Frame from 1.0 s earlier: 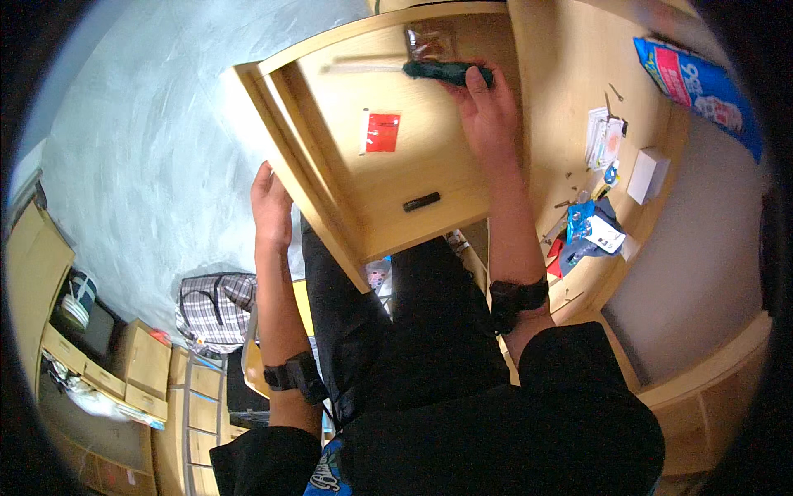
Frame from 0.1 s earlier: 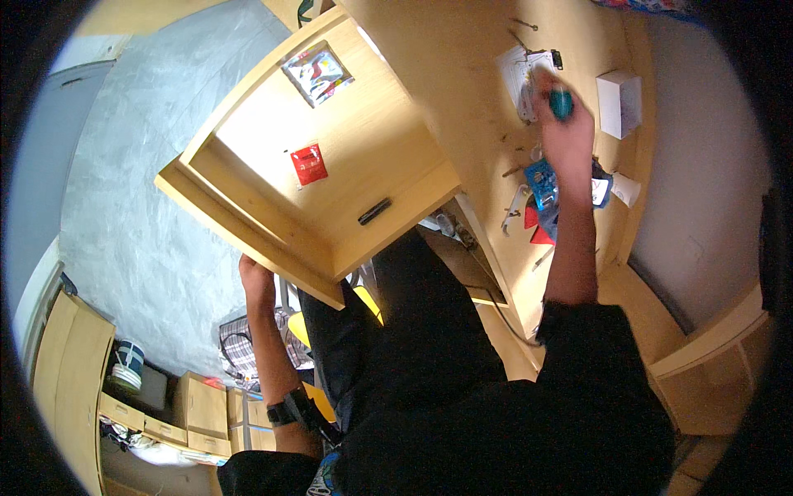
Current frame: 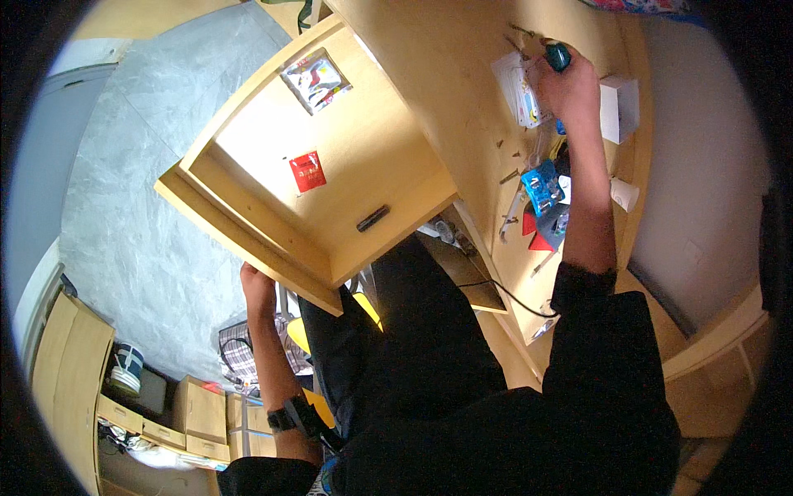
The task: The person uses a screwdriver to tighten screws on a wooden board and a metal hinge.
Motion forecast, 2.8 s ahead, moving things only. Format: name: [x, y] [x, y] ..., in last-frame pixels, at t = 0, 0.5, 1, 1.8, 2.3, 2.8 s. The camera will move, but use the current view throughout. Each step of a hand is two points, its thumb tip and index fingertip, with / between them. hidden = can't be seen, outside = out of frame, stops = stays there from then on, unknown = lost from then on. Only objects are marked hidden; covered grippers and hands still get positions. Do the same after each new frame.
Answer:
green-handled screwdriver: [554, 53] [544, 169] [464, 209] [359, 211] [359, 210] [354, 193]
left hand: [266, 254]/[269, 245] [275, 257]/[277, 247] [280, 255]/[282, 245] stops
right hand: [533, 56]/[545, 49] [529, 167]/[535, 161] [441, 203]/[438, 204] [379, 188]/[369, 199] [380, 188]/[369, 198] [364, 174]/[368, 172]

